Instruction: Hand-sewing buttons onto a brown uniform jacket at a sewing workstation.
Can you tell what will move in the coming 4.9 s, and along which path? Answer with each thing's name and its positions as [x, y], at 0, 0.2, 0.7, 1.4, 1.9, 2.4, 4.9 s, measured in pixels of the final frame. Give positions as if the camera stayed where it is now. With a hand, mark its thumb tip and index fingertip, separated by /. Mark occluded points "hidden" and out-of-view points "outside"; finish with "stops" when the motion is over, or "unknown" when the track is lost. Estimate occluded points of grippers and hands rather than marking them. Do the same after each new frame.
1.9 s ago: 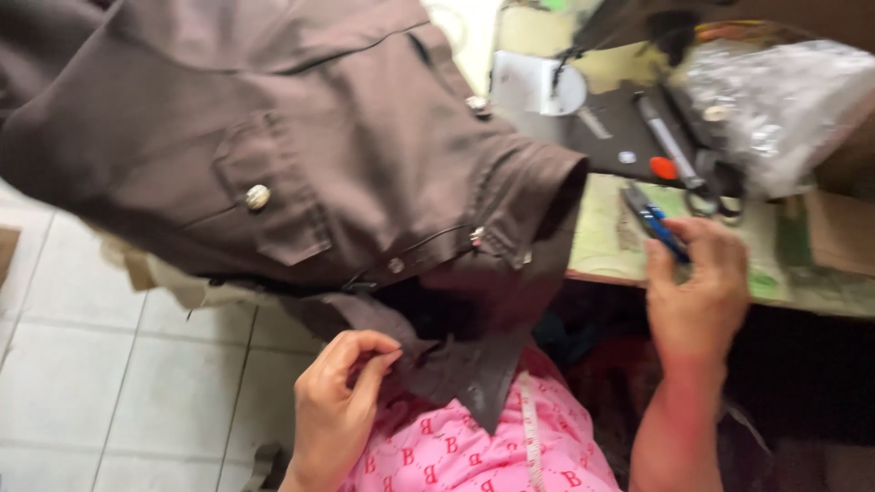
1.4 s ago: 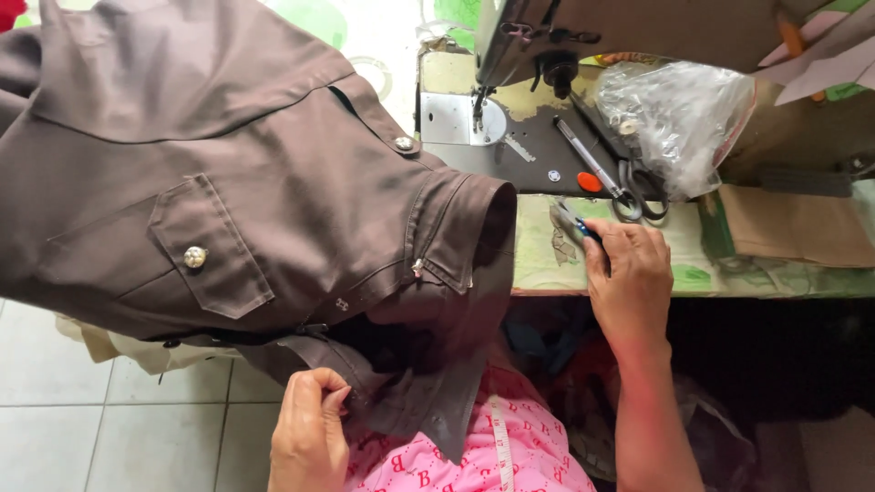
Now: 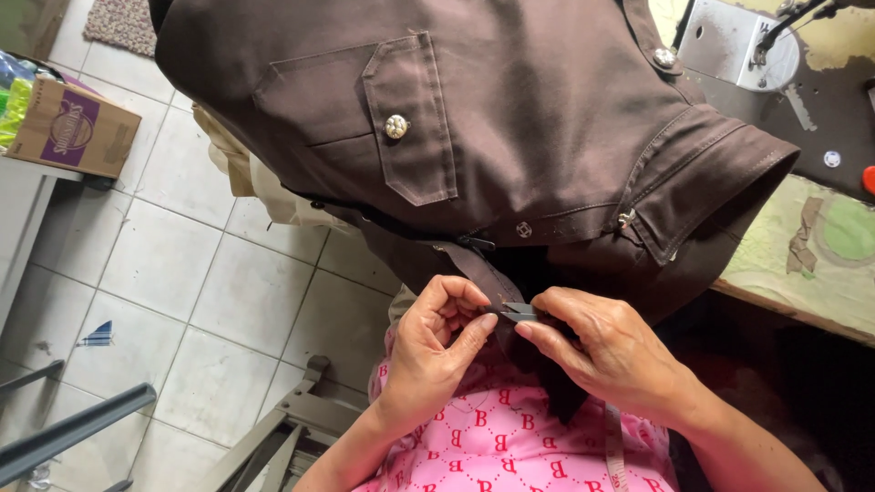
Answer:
brown uniform jacket: [451, 137] [451, 138] [453, 137] [449, 136] [453, 143] [458, 144] [461, 94]
blue thread snips: [530, 314] [530, 315] [537, 318] [569, 341] [650, 277] [696, 345] [861, 252]
left hand: [493, 318]/[481, 302] [492, 318]/[480, 302] [495, 319]/[487, 302] [500, 288]/[519, 278] [509, 275]/[515, 275] [492, 268]/[493, 301] unknown
right hand: [522, 332]/[542, 325] [521, 332]/[548, 333] [531, 329]/[544, 331] [564, 350]/[555, 320] [608, 293]/[616, 281] [639, 347]/[648, 327] unknown

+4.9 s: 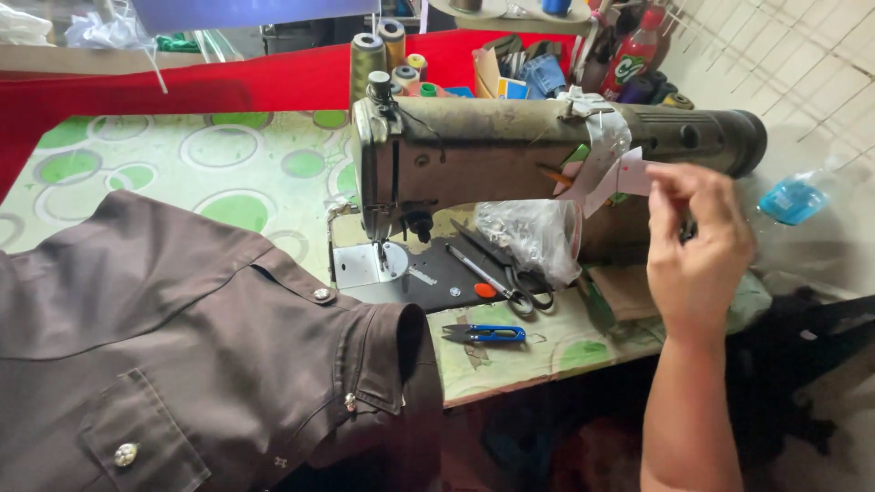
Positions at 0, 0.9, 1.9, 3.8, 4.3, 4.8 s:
sewing needle with thread: hidden hidden [474, 469] outside outside outside
right hand: [663, 188]/[651, 177] [626, 150]/[632, 152] [487, 446]/[473, 442] [636, 365]/[635, 363] outside outside

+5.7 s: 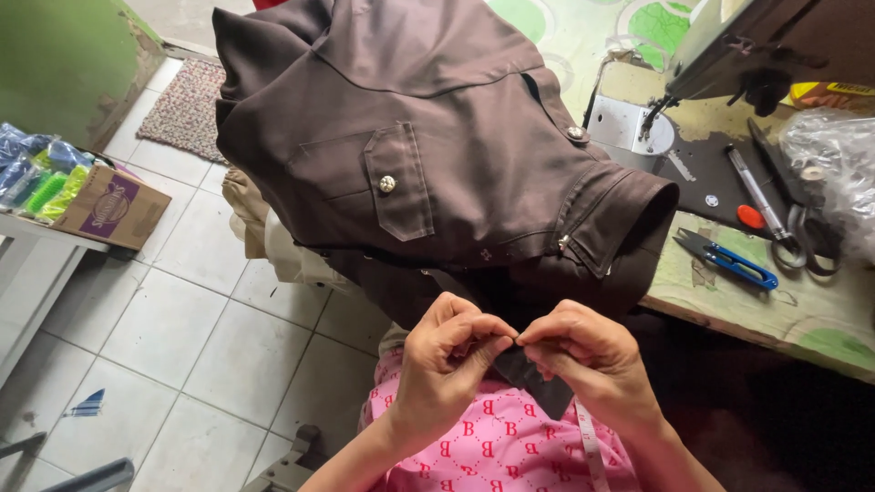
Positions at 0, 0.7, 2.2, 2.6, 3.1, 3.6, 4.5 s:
brown uniform jacket: [435, 178] [435, 178] [435, 178] [456, 159] [528, 47] [529, 45] [577, 13]
sewing needle with thread: [517, 340] [511, 336] [860, 326] [651, 188] [646, 217] [641, 244] hidden
left hand: [509, 338]/[513, 333] [508, 339]/[507, 332] [370, 283]/[386, 292] [327, 201]/[272, 172] [249, 109]/[221, 117] [423, 13]/outside [535, 151]/[544, 104]
right hand: [529, 352]/[522, 344] [519, 348]/[516, 339] outside [654, 201]/[659, 193] [635, 196]/[633, 194] [666, 204]/[662, 204] [787, 194]/[770, 182]

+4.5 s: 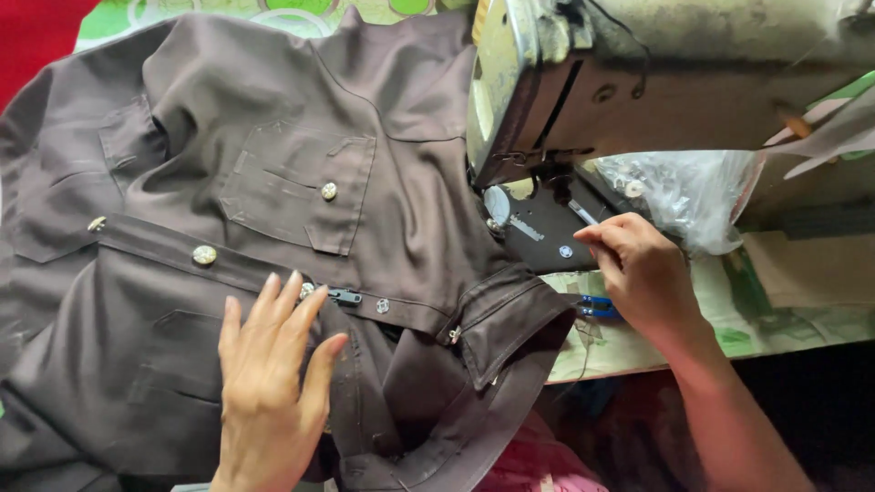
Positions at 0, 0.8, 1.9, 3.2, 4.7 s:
brown uniform jacket: [280, 253] [277, 282] [262, 294] [264, 303] [287, 310]
sewing needle with thread: hidden hidden hidden [312, 385] [331, 446]
small silver snap button: [566, 251] hidden hidden [344, 375] [335, 407]
left hand: [340, 339]/[324, 294] [350, 377]/[316, 339] [315, 398]/[299, 377] [303, 404]/[274, 379] [305, 427]/[301, 410]
right hand: [599, 247]/[582, 240] [566, 256]/[578, 248] unknown

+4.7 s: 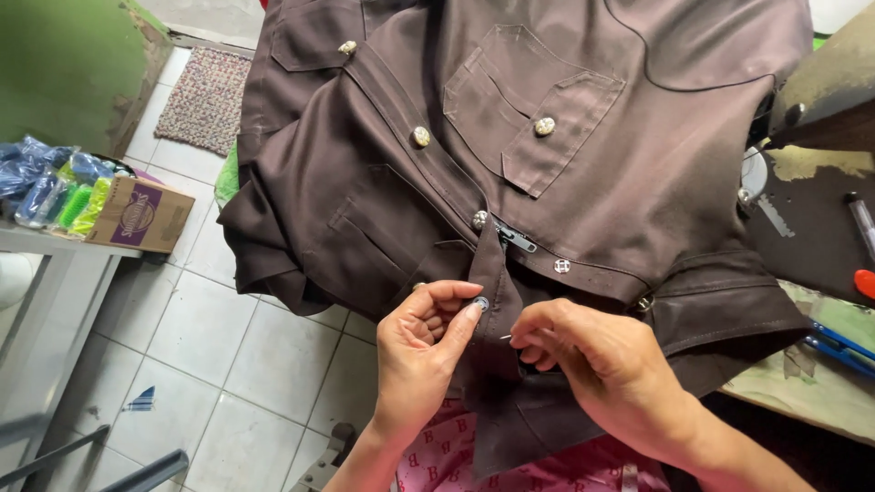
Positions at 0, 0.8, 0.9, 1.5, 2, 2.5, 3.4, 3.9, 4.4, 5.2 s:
brown uniform jacket: [499, 191] [500, 196] [497, 198] [493, 199] [495, 198] [493, 197] [488, 199] [487, 199] [487, 202] [493, 222]
sewing needle with thread: [509, 336] [490, 331] [492, 329] [498, 328] [501, 328] [500, 326] [499, 320] [499, 300] [645, 359] [622, 386]
small silver snap button: [481, 303] [487, 313] [488, 314] [490, 314] [491, 315] [493, 315] [489, 315] [490, 311] [492, 312] [495, 322]
left hand: [478, 308]/[478, 291] [483, 316]/[484, 301] [483, 318]/[483, 302] [485, 320]/[484, 305] [486, 318]/[487, 304] [488, 322]/[485, 305] [485, 318]/[470, 311] [487, 314]/[475, 306] [486, 316]/[487, 312] [492, 326]/[493, 319]
right hand: [541, 333]/[521, 336] [504, 343]/[501, 334] [506, 343]/[503, 335] [511, 344]/[506, 334] [512, 344]/[509, 333] [510, 338]/[508, 333] [504, 331]/[515, 317] [513, 299]/[512, 295] [653, 332]/[663, 334] [644, 414]/[625, 385]

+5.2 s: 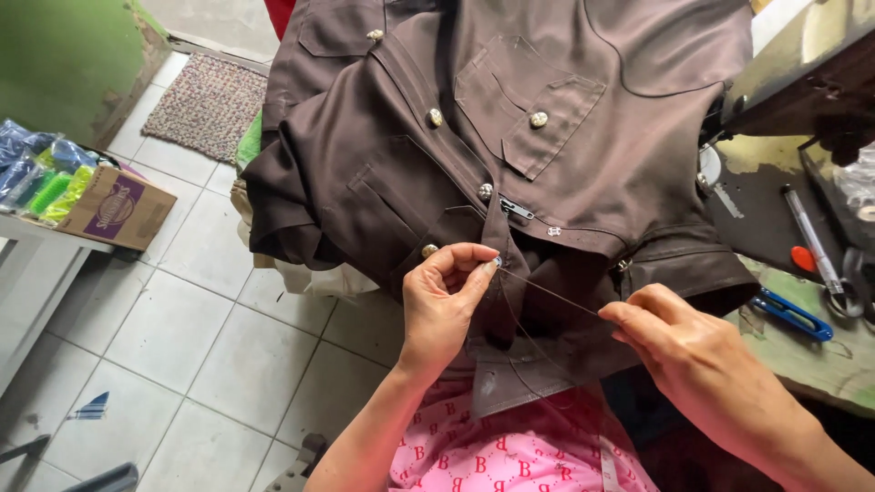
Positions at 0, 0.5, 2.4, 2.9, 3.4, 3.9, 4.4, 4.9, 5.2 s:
sewing needle with thread: [604, 316] [627, 296] hidden hidden hidden [523, 218] [506, 217] [505, 238] [505, 239]
right hand: [623, 339]/[607, 313] [635, 297]/[639, 296] unknown

